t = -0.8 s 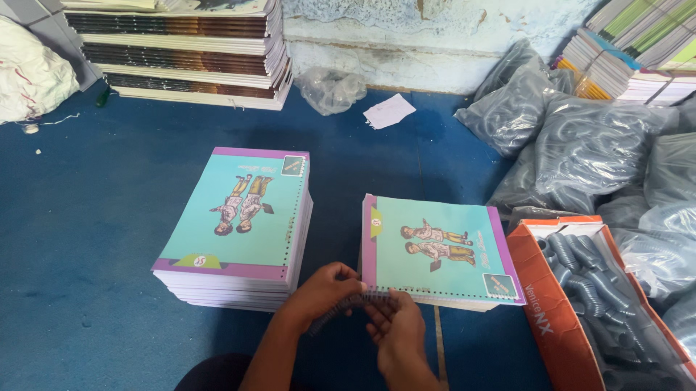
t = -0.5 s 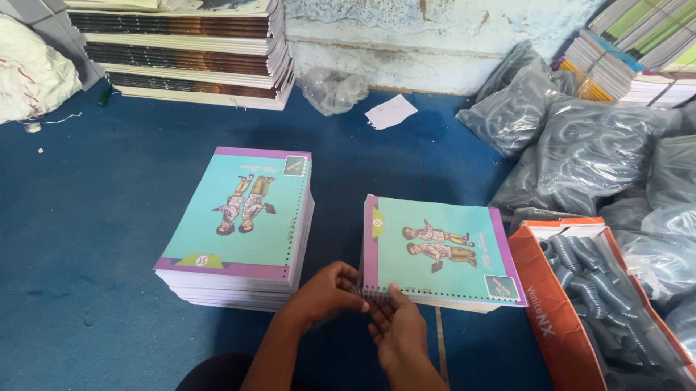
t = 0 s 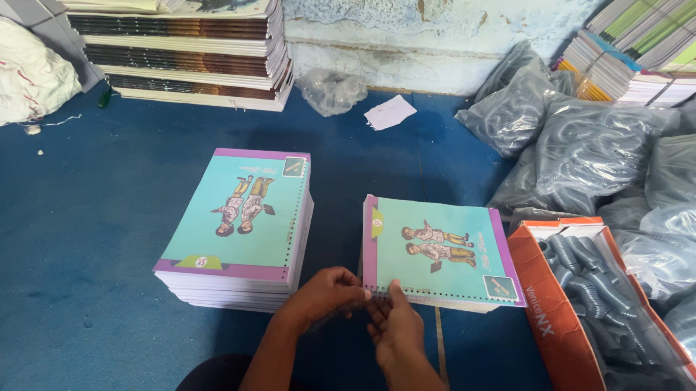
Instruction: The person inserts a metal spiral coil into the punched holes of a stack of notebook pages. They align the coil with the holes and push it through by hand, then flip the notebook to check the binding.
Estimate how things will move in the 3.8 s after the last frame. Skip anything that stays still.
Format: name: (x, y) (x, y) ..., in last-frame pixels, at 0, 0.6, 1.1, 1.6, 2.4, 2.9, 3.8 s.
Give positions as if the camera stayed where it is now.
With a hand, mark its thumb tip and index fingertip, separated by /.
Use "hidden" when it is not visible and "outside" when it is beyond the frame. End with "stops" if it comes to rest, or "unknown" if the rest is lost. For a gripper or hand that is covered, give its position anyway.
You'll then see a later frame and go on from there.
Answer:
teal and purple notebook: (438, 250) (434, 249) (428, 252) (428, 251) (439, 189) (432, 209) (436, 196)
spiral binding coil: (346, 306) (339, 308) (335, 301) (333, 287) hidden hidden hidden
left hand: (370, 292)/(362, 289) (363, 275)/(361, 279) (352, 263)/(362, 270) (366, 244)/(367, 250) (363, 204)/(364, 185) (367, 215)/(360, 197) (377, 203)/(372, 190)
right hand: (397, 283)/(382, 291) (455, 290)/(428, 297) (503, 288)/(498, 293) (499, 261)/(487, 271) (491, 223)/(485, 215) (478, 238)/(479, 222) (481, 219)/(484, 211)

